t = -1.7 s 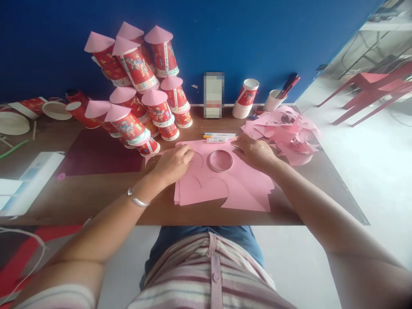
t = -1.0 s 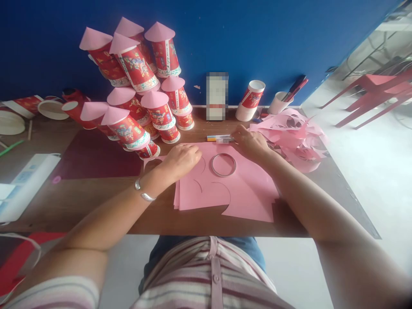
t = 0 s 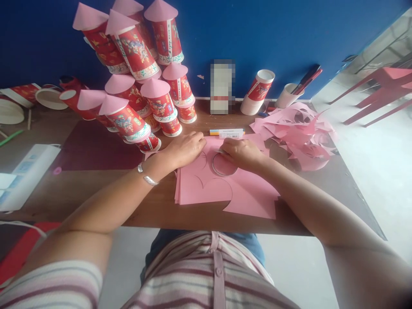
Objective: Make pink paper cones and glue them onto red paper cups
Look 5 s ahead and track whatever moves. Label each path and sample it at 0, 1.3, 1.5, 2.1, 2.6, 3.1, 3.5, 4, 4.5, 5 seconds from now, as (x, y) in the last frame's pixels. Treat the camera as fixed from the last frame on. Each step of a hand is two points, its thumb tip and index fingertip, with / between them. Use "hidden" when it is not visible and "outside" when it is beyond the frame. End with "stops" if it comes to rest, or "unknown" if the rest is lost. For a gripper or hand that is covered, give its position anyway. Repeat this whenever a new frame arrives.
black-handled scissors: hidden (247, 153) (253, 149) (245, 138) (242, 137) (254, 137) (237, 137) (233, 126) (234, 129) (240, 130)
thin tape roll ring: (225, 164) (217, 163) (217, 163) (217, 163) (217, 163) (217, 163) (217, 163) (217, 163) (217, 163) (210, 160)
pink paper sheets with cutouts: (232, 182) (231, 181) (230, 180) (228, 175) stops
left hand: (198, 146)/(199, 147) (189, 143)/(193, 147) (189, 143)/(192, 146) (184, 145)/(189, 148) (179, 145)/(184, 147) (189, 144)/(191, 146) (235, 141)/(228, 144) (233, 138)/(223, 142) (226, 146)/(222, 138) (208, 175)/(218, 148)
right hand: (224, 150)/(226, 154) (239, 154)/(238, 151) (248, 150)/(251, 147) (240, 139)/(237, 132) (237, 136)/(236, 132) (253, 121)/(243, 130) (262, 91)/(227, 104) (233, 143)/(226, 131) (233, 145)/(229, 133) (233, 140)/(233, 130)

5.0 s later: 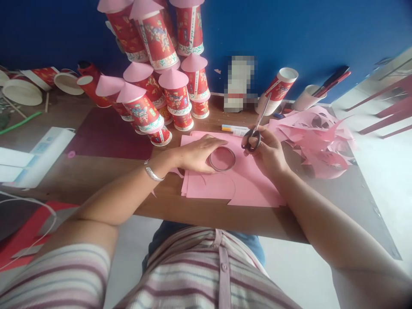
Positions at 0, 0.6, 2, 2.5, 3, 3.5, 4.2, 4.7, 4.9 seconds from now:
black-handled scissors: (256, 129) (250, 132) (257, 152) (252, 153) stops
white marker with teal end: (236, 134) (236, 134) (236, 134) (236, 134) (241, 123) (292, 98) (273, 123) (255, 128) (226, 128)
small light blue marker cap: hidden hidden (228, 131) (228, 131) (228, 123) (234, 133) (236, 137) stops
left hand: (217, 172)/(229, 146) (214, 169)/(225, 147) (216, 166)/(216, 168) (225, 126)/(224, 129) (222, 122)/(224, 122) (230, 134)/(231, 133) (231, 211)/(242, 166) (228, 211)/(238, 165) (230, 207)/(238, 166)
right hand: (248, 139)/(249, 129) (244, 142)/(243, 134) (265, 155)/(257, 150) (260, 124)/(258, 123) (253, 124)/(249, 122) (304, 95)/(305, 105) (283, 117)/(281, 120) (266, 117)/(265, 126) (238, 114)/(238, 125)

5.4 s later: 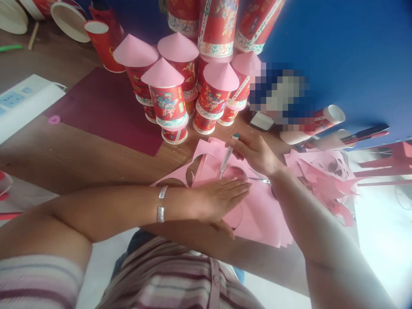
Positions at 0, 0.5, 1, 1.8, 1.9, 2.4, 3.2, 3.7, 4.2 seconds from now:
white marker with teal end: (228, 156) (224, 157) (239, 150) (270, 167) (273, 170) (276, 186) (268, 202) (263, 210) (278, 194)
left hand: (234, 237)/(250, 190) (235, 239)/(250, 190) (235, 234)/(250, 191) (232, 235)/(256, 195) (232, 234)/(256, 195) (229, 229)/(260, 195) (233, 229)/(258, 193) (233, 227)/(255, 191) (231, 226)/(255, 193)
right hand: (226, 139)/(232, 153) (219, 142)/(228, 154) (240, 133)/(244, 147) (281, 160)/(270, 167) (285, 163)/(272, 169) (287, 187)/(276, 189) (274, 213)/(268, 205) (268, 224)/(263, 216) (290, 200)/(278, 194)

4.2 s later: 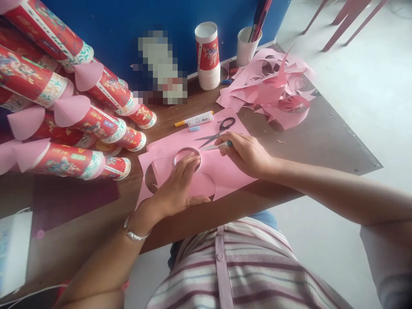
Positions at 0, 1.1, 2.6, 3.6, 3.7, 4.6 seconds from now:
white marker with teal end: (216, 147) (214, 169) (221, 153) (173, 146) (174, 146) (164, 156)
left hand: (208, 199)/(204, 160) (209, 200)/(203, 158) (210, 205)/(203, 159) (210, 197)/(205, 163) (208, 194)/(204, 164) (158, 155)/(160, 156)
right hand: (220, 145)/(216, 147) (216, 178)/(214, 173) (232, 172)/(217, 169) (197, 170)/(177, 155) (196, 170)/(177, 156) (197, 171)/(176, 151)

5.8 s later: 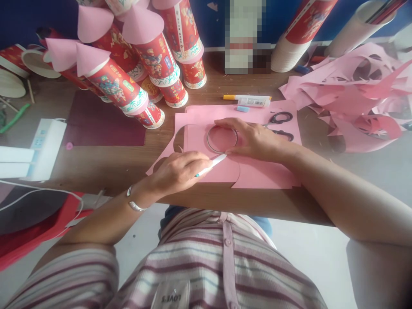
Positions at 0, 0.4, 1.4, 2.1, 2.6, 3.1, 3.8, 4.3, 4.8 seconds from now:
white marker with teal end: (211, 165) (208, 164) (197, 161) (189, 152) (190, 144) (190, 152) (178, 146) (205, 105) (218, 92)
left hand: (203, 167)/(212, 163) (202, 165)/(207, 164) (193, 162)/(195, 163) (187, 154)/(186, 153) (190, 145)/(189, 147) (188, 155)/(188, 156) (178, 150)/(176, 151) (204, 109)/(199, 105) (220, 92)/(211, 95)
right hand: (227, 152)/(217, 123) (227, 151)/(216, 123) (227, 152)/(216, 124) (228, 152)/(217, 124) (227, 151)/(218, 124) (227, 152)/(218, 124) (227, 152)/(217, 125) (227, 150)/(215, 122) (248, 111)/(240, 115)

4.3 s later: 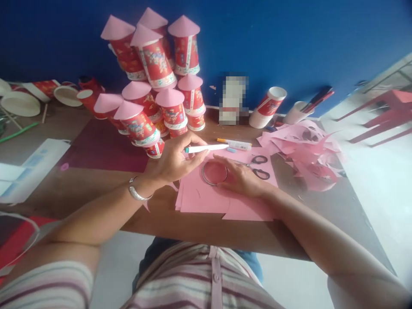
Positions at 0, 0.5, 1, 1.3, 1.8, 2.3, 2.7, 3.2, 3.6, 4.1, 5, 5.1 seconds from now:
thin tape roll ring: (215, 172) (215, 171) (215, 171) (215, 171) (215, 171) (215, 171) (215, 171) (215, 171) (215, 171) (215, 172) (166, 176) (152, 175)
white marker with teal end: (207, 149) (214, 140) (215, 143) (211, 141) (210, 142) (217, 147) (216, 151) (220, 147) (233, 148) stops
small light blue marker cap: (232, 150) (233, 151) (233, 151) (234, 152) (242, 149) (243, 150) (240, 154) (241, 150) hidden hidden hidden hidden
left hand: (207, 152)/(203, 148) (218, 141)/(211, 141) (219, 143)/(211, 142) (217, 142)/(208, 141) (214, 142)/(206, 141) (219, 148)/(212, 147) (222, 154)/(213, 151) (219, 153)/(218, 139) (212, 151)/(215, 143) (214, 166)/(217, 156) (157, 169)/(160, 168) (144, 170)/(145, 168)
right hand: (220, 183)/(212, 159) (236, 152)/(231, 155) (238, 153)/(233, 153) (236, 152)/(235, 153) (241, 151)/(239, 147) (246, 149)/(244, 151) (241, 154)/(238, 156) (238, 151)/(236, 151) (243, 147)/(240, 135) (255, 161)/(252, 157) (264, 169)/(258, 165) (265, 169)/(256, 165)

